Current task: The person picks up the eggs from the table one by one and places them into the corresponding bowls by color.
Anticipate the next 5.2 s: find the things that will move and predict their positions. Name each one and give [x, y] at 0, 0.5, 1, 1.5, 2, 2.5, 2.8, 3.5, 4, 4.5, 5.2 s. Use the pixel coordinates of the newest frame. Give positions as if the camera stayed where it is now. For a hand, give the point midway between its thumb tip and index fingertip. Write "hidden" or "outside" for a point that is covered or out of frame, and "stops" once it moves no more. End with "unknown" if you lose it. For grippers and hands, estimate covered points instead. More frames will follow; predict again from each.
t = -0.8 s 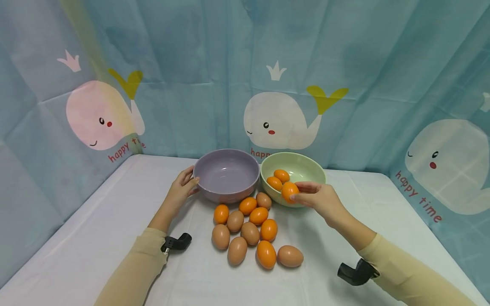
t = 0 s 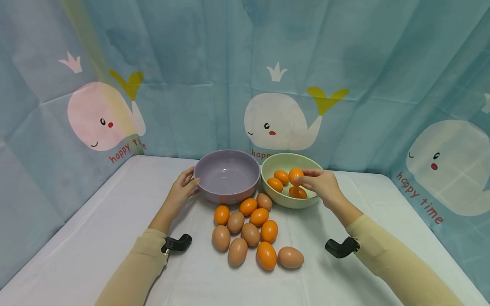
right hand: [295, 175] [295, 171] [295, 170] [294, 171] [292, 174] [291, 176] [292, 174] [293, 194] [294, 225] [290, 247] [287, 258]

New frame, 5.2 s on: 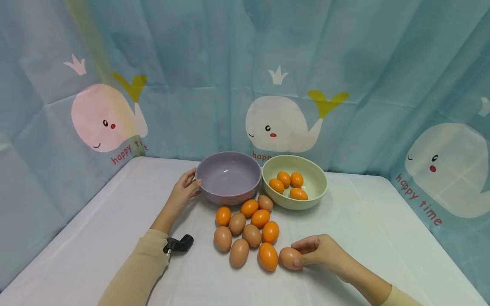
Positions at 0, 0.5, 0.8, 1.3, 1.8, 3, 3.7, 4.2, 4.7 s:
brown egg: [292, 258] [289, 243] [287, 237] [271, 209] [257, 186] [226, 174] [225, 186] [225, 188] [228, 185]
right hand: [287, 258] [286, 242] [284, 235] [269, 206] [255, 182] [221, 172] [219, 185] [220, 183] [239, 187]

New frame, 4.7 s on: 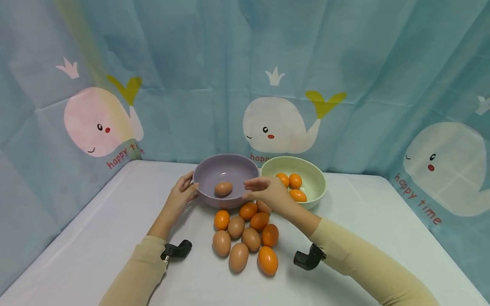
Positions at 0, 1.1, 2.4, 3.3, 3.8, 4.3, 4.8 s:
orange egg: [269, 235] [269, 235] [271, 235] [282, 204] [287, 193] [290, 185] [290, 182]
right hand: [237, 190] [268, 223] [265, 234] [277, 200] [282, 189] [286, 182] [286, 179]

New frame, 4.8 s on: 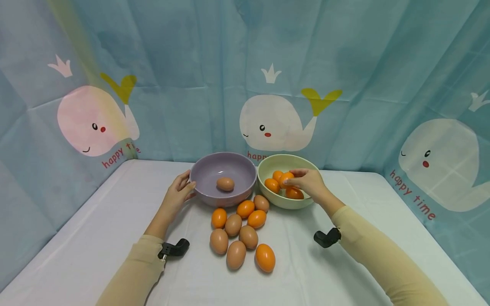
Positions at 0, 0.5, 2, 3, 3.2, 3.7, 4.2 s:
right hand: [283, 177] [279, 180] [276, 190] [260, 238] [259, 242] [260, 249] [258, 253]

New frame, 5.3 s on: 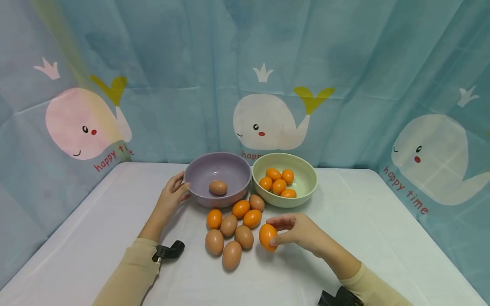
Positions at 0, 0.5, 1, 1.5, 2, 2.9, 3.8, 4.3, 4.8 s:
orange egg: [268, 237] [278, 212] [286, 191] [291, 182] [292, 179] [288, 182] [285, 185] stops
right hand: [264, 233] [274, 208] [283, 187] [289, 178] [288, 175] [285, 177] [281, 184] [282, 179] [278, 180]

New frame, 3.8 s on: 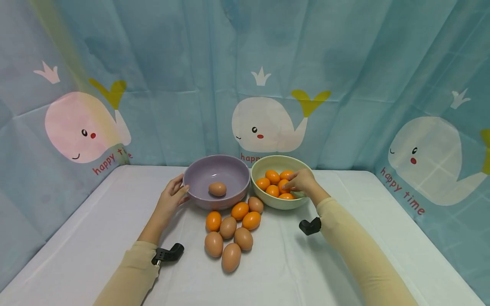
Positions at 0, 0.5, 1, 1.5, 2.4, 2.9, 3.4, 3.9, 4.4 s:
right hand: [280, 186] [281, 181] [277, 182] [266, 200] [251, 226] [246, 234] [241, 239] stops

